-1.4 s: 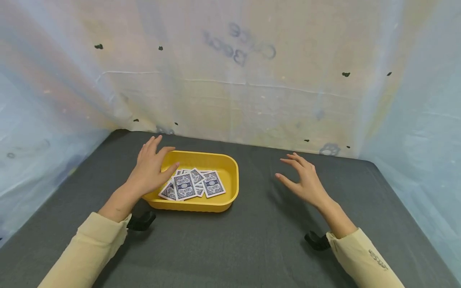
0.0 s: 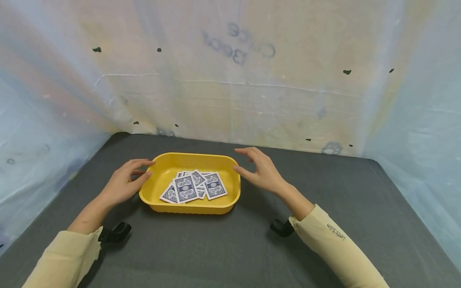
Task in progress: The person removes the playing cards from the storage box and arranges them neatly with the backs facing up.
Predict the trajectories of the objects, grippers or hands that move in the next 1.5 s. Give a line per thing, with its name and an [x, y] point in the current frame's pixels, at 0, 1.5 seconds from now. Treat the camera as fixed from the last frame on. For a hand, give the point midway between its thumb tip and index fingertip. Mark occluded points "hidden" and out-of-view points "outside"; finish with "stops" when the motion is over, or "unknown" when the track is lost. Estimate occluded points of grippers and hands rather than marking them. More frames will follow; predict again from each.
right hand: [231, 160] [187, 169]

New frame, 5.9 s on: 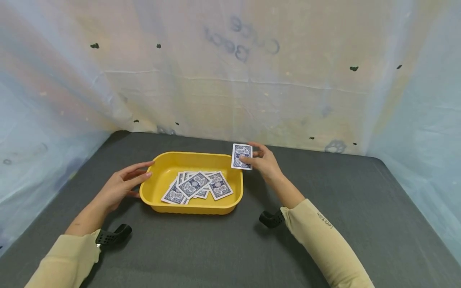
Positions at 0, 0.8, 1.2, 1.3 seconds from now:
blue-backed playing card: [242, 157] [254, 155] stops
right hand: [241, 150] [254, 149] stops

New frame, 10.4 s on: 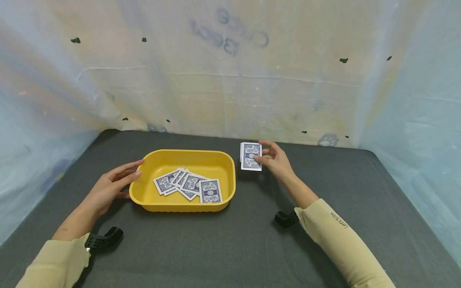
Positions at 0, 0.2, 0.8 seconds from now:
blue-backed playing card: [251, 157] [255, 157] [263, 154]
right hand: [253, 149] [257, 150] [265, 146]

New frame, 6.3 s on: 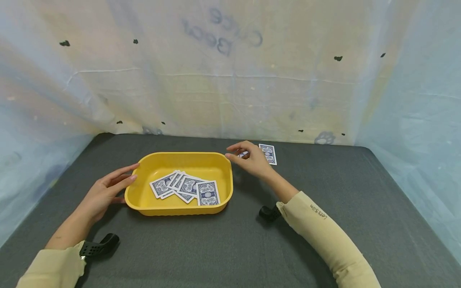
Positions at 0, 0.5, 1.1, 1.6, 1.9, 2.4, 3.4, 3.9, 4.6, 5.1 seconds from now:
blue-backed playing card: [192, 186] [192, 186] [192, 186] [192, 186] [192, 186] [192, 186] [192, 184] [192, 183] [192, 178] [191, 171]
right hand: [224, 154] [212, 160] [196, 169] [184, 173] [181, 177] [182, 182] [187, 183] [189, 178] [186, 169] [189, 158]

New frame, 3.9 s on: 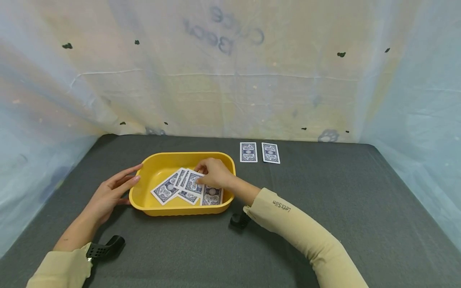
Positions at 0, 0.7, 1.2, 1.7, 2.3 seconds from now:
blue-backed playing card: [195, 182] [195, 178] [194, 171] [202, 161] [214, 160]
right hand: [192, 178] [189, 169] [192, 158] [201, 149] [215, 148]

